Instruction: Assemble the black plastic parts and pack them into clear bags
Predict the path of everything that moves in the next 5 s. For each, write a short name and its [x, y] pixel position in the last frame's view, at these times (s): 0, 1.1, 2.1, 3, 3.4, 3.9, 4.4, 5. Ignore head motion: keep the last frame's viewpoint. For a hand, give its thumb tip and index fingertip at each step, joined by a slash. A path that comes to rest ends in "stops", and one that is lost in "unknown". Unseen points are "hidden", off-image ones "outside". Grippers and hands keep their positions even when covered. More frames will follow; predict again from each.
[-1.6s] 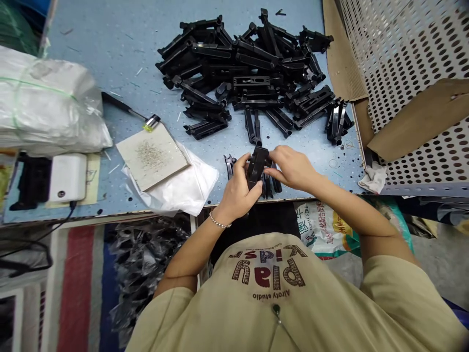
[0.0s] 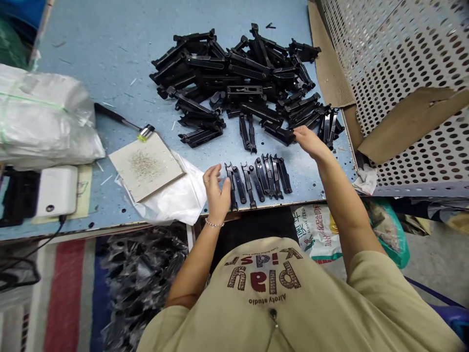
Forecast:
black plastic folding part: [268, 177] [268, 177] [264, 171] [282, 179] stops
black plastic folding part: [281, 175] [281, 175] [278, 167] [297, 178] stops
black plastic folding part: [281, 133] [242, 171] [219, 182] [174, 199] [142, 191] [131, 205] [162, 189] [155, 191]
left hand: [230, 178]/[223, 165] [249, 174]/[237, 154] [225, 180]/[213, 169] [191, 206]/[179, 197] [183, 211]/[180, 206] [173, 203]/[172, 207] [190, 198]/[191, 192] [190, 194]/[190, 199]
right hand: [284, 131]/[287, 141] [256, 182]/[259, 183] [261, 187]/[258, 173] [218, 198]/[215, 197] [185, 185]/[186, 186] [197, 194]/[195, 198] [217, 182]/[214, 184] [203, 191]/[204, 187]

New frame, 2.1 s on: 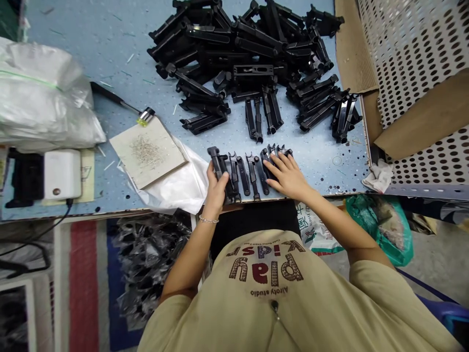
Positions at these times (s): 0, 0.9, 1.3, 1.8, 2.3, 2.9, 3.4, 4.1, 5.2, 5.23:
black plastic folding part: [270, 162] [289, 171] stops
black plastic folding part: [284, 158] [305, 171] stops
black plastic folding part: [221, 173] [177, 190] [131, 184] [133, 194] [178, 173] [153, 181] [178, 176] [173, 178] [230, 207] [230, 201]
clear plastic bag: hidden hidden hidden hidden hidden [196, 190] [200, 181] [196, 179] [235, 174] [237, 171]
left hand: [228, 170]/[216, 157] [193, 195]/[181, 186] [186, 199]/[183, 194] [175, 191]/[175, 195] [192, 188]/[193, 182] [192, 183]/[192, 188] [205, 189]/[205, 185] [194, 186]/[192, 188] [227, 199]/[217, 184] [230, 201]/[223, 189]
right hand: [265, 179]/[263, 164] [221, 190]/[218, 188] [187, 174]/[188, 175] [199, 184]/[197, 188] [220, 172]/[217, 174] [205, 181]/[207, 177] [218, 174]/[216, 175] [217, 177]/[217, 178] [256, 200]/[248, 210] [255, 195]/[247, 205]

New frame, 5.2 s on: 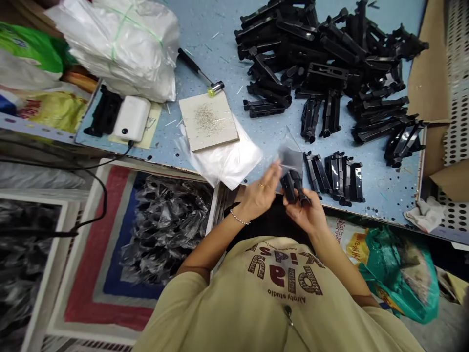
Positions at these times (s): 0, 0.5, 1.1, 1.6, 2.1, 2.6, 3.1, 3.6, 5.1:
black plastic folding part: [292, 166] [292, 166] [289, 167] [267, 160] [276, 156] [268, 176] [219, 195] hidden hidden
black plastic folding part: [292, 182] [210, 216] hidden hidden hidden hidden hidden hidden hidden
clear plastic bag: [291, 159] [218, 215] hidden hidden hidden hidden hidden hidden hidden
clear plastic bag: hidden hidden hidden [238, 164] [247, 161] [262, 167] [222, 190] hidden hidden
left hand: [271, 187]/[281, 170] [204, 213]/[203, 204] [220, 177]/[220, 173] [239, 168]/[231, 167] [237, 165]/[232, 162] [256, 189]/[270, 174] [219, 204]/[220, 188] [228, 183]/[227, 179] [265, 170]/[274, 165]
right hand: [300, 188]/[286, 195] [259, 218]/[243, 207] [289, 183]/[296, 162] [275, 176]/[265, 177] [282, 176]/[280, 168] [278, 178]/[267, 187] [276, 166]/[278, 158] [275, 162]/[274, 158] [312, 187]/[317, 170]

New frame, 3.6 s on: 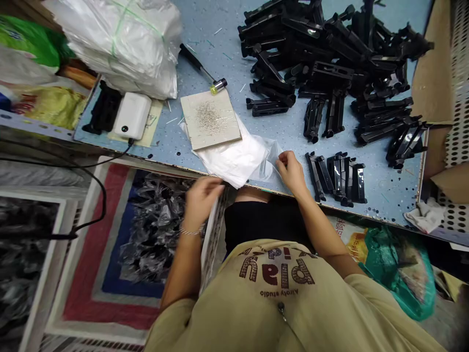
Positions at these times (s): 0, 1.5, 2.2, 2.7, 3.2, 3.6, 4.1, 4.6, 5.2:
black plastic folding part: [340, 177] [340, 177] [340, 177] [341, 166] [297, 165] [302, 159] [272, 149] [272, 177] [270, 175]
black plastic folding part: [320, 176] [318, 172] [296, 172] hidden hidden hidden hidden hidden hidden
clear plastic bag: [265, 160] [275, 168] [295, 164] hidden hidden hidden hidden hidden hidden
left hand: [230, 183]/[229, 179] [267, 170]/[277, 165] [289, 202]/[293, 173] unknown
right hand: [277, 162]/[276, 158] [315, 187]/[320, 170] [290, 181]/[286, 172] [328, 174]/[334, 161] [305, 176]/[297, 168] [300, 175]/[304, 164] [278, 162]/[269, 163] [283, 187]/[274, 190] [279, 182]/[270, 188]

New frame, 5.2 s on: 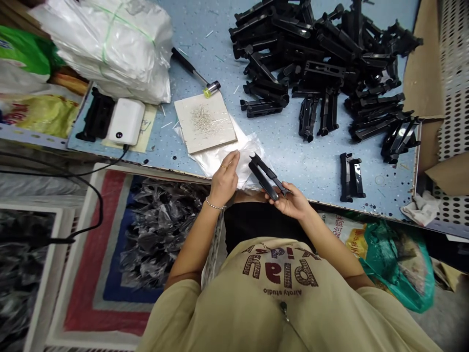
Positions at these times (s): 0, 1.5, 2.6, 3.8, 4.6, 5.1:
black plastic folding part: [352, 177] [352, 177] [362, 178] [304, 189] [293, 167] [223, 215]
clear plastic bag: hidden [271, 165] [307, 172] [291, 158] [296, 161] [237, 210]
left hand: [231, 170]/[240, 151] [196, 194]/[194, 190] [288, 169]/[295, 166] [273, 170]/[282, 152] [293, 177]/[288, 154] [218, 218]/[218, 216]
right hand: [276, 182]/[267, 188] [269, 149]/[272, 154] [356, 183]/[355, 176] [299, 185]/[298, 170] [298, 173]/[293, 178] [295, 191]/[290, 195]

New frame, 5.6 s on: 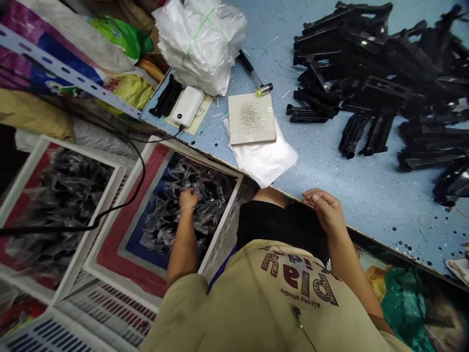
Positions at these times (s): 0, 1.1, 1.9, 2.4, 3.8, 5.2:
black plastic folding part: [378, 132] [350, 180] [332, 171] [328, 184] stops
black plastic folding part: [353, 135] [353, 135] [353, 135] [353, 155] [340, 182] [356, 191]
black plastic folding part: hidden [462, 155] [462, 155] [462, 155] [462, 155] [430, 174]
left hand: [201, 191]/[200, 191] [362, 180]/[354, 179] [342, 167]/[332, 164] [351, 158]/[346, 141] [363, 180]/[352, 162] [368, 166]/[363, 160]
right hand: [310, 196]/[307, 201] [381, 171]/[359, 173] [339, 174]/[328, 184] [363, 167]/[353, 159] [367, 175]/[365, 180] [412, 205]/[408, 189]

